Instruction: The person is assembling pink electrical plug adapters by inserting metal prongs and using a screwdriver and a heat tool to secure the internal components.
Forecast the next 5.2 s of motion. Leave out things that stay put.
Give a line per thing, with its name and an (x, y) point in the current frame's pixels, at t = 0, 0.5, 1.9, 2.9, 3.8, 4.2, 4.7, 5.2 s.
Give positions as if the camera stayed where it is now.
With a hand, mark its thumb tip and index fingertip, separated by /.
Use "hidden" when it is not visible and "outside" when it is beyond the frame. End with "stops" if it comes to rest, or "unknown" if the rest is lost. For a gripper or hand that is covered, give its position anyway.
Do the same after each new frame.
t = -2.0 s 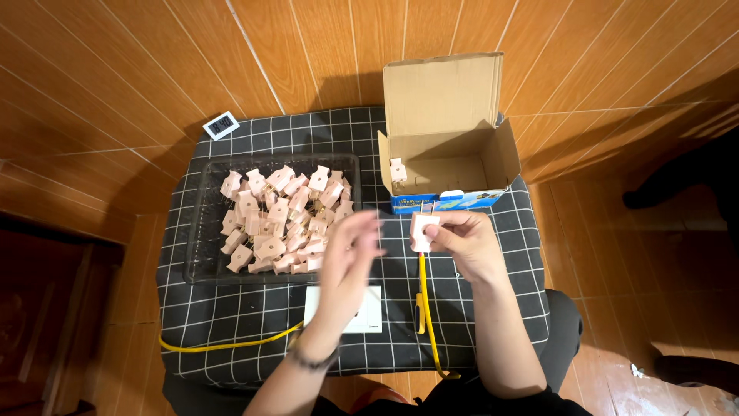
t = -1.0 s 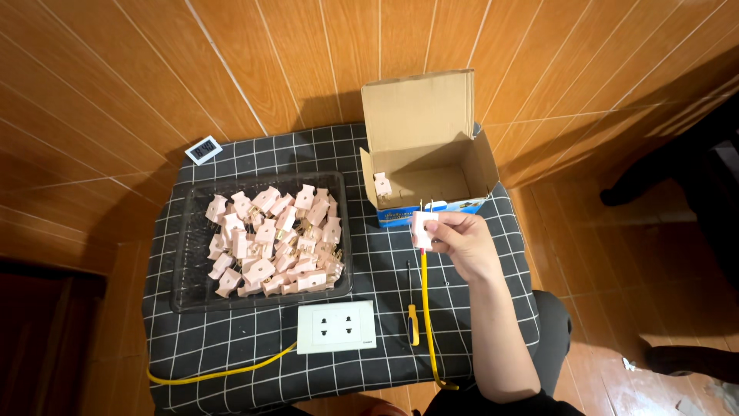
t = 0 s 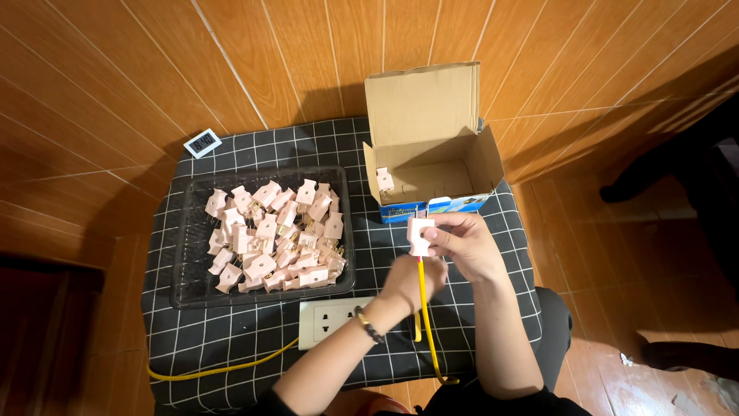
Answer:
pink plug with yellow cable: (420, 236) (413, 242) (418, 222) (408, 230) (405, 235) stops
yellow and blue screwdriver: (417, 325) (417, 325) (410, 301) (365, 278) (376, 280) (382, 270) stops
left hand: (441, 276)/(443, 271) (405, 239)/(410, 235) (410, 319)/(413, 294) (376, 283)/(362, 269) (380, 286)/(380, 267) (398, 280)/(375, 255) (374, 270)/(373, 276) (386, 271)/(383, 273)
right hand: (424, 230)/(421, 218) (416, 237)/(413, 222) (426, 217)/(421, 211) (416, 224)/(411, 220) (411, 229)/(407, 221) (409, 225)/(406, 222) (407, 232)/(405, 225) (406, 233)/(405, 226)

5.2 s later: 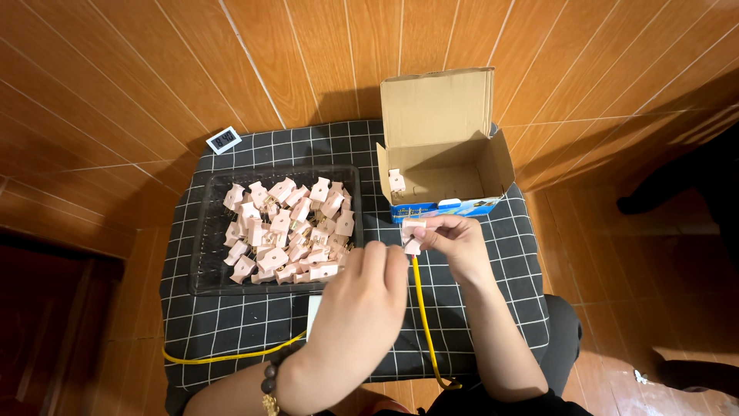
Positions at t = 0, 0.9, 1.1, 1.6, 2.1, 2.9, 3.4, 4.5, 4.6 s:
yellow and blue screwdriver: (396, 259) (396, 265) (388, 266) (390, 263) (381, 256) (358, 243) (359, 250) (360, 245) (362, 245)
left hand: (396, 265)/(393, 266) (410, 277)/(381, 283) (403, 274)/(379, 274) (406, 268)/(386, 260) (399, 260)/(383, 247) (373, 243)/(364, 234) (376, 248)/(365, 237) (371, 243)/(366, 241) (373, 242)/(370, 240)
right hand: (417, 232)/(416, 225) (419, 229)/(419, 223) (422, 229)/(422, 225) (421, 227)/(419, 225) (422, 225)/(417, 224) (423, 218)/(419, 223) (424, 217)/(421, 221) (416, 228)/(413, 226) (412, 229)/(412, 226)

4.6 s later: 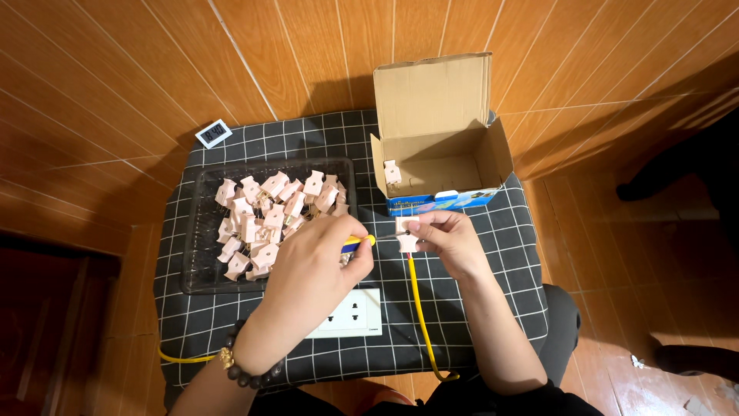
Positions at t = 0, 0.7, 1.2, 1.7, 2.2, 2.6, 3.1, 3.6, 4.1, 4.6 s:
yellow and blue screwdriver: (354, 244) hidden hidden hidden hidden (378, 265) (374, 256) (390, 255) (400, 242) (390, 246)
left hand: (366, 240)/(363, 239) (401, 255)/(413, 250) (385, 255)/(396, 248) (381, 248)/(394, 225) (378, 264)/(395, 267) (391, 269)/(368, 269) (378, 256)/(376, 254) (410, 265)/(374, 270) (373, 272)/(391, 262) (390, 251)/(403, 228)

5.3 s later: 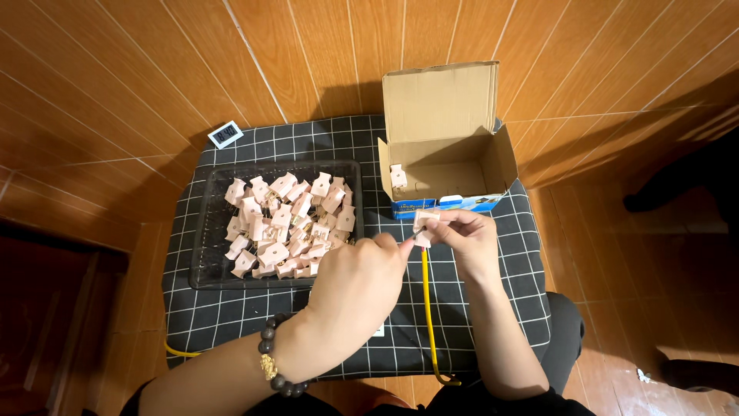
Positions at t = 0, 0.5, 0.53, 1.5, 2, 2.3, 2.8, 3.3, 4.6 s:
yellow and blue screwdriver: (410, 240) (404, 246) (403, 246) (389, 259) (391, 242) (395, 244) (404, 249) (414, 254) hidden
left hand: (418, 245)/(381, 260) (396, 253)/(406, 262) (397, 252)/(406, 263) (404, 263)/(397, 250) (403, 242)/(379, 252) (388, 253)/(401, 251) (414, 237)/(400, 206) (401, 254)/(451, 232) (394, 257)/(401, 256)

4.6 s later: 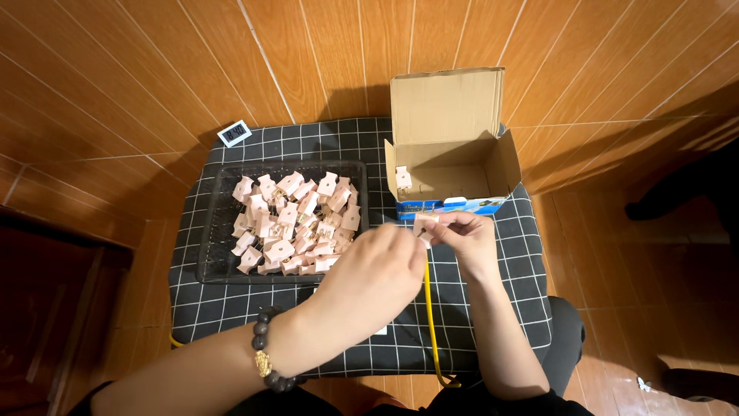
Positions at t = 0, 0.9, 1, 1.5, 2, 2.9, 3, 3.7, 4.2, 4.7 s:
pink plug with yellow cable: (425, 228) (454, 244) (458, 250) (399, 274) (300, 293) hidden hidden hidden (367, 297) (335, 304)
left hand: (399, 254)/(407, 254) (413, 296)/(423, 273) (420, 305)/(429, 278) (403, 315)/(379, 284) (307, 318)/(289, 291) (359, 306)/(356, 307) (368, 305)/(363, 307) (377, 308)/(367, 301) (370, 311)/(365, 301) (326, 311)/(345, 298)
right hand: (427, 225)/(430, 221) (462, 235)/(459, 233) (466, 244)/(461, 238) (410, 272)/(409, 260) (365, 322)/(370, 282) (378, 341)/(372, 285) (377, 340)/(373, 284) (376, 339)/(374, 283) (377, 327)/(374, 272) (378, 330)/(375, 272)

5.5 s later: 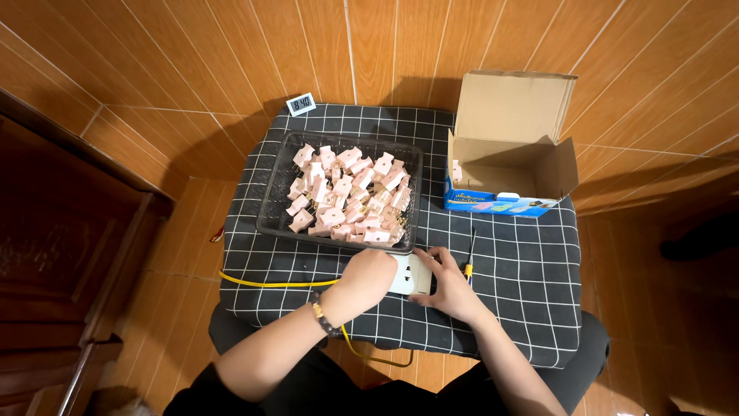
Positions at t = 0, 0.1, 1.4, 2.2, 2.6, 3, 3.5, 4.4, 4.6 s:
pink plug with yellow cable: hidden hidden (429, 255) (512, 239) (489, 209) (480, 207) (474, 216) (478, 213) (484, 210)
yellow and blue screwdriver: (469, 269) (469, 269) (469, 269) (474, 264) (461, 264) (389, 251) (423, 253) (438, 248) (452, 243)
left hand: (387, 270)/(380, 273) (392, 269)/(384, 273) (434, 276)/(419, 249) (489, 288)/(482, 282) (464, 280)/(465, 277) (404, 252)/(399, 227) (438, 254)/(436, 234) (459, 250)/(438, 240) (440, 257)/(453, 238)
right hand: (414, 302)/(416, 251) (414, 302)/(417, 251) (413, 304)/(422, 259) (527, 242)/(510, 233) (502, 214)/(487, 205) (477, 221)/(481, 198) (470, 231)/(477, 208) (472, 229)/(485, 212) (477, 224)/(487, 208)

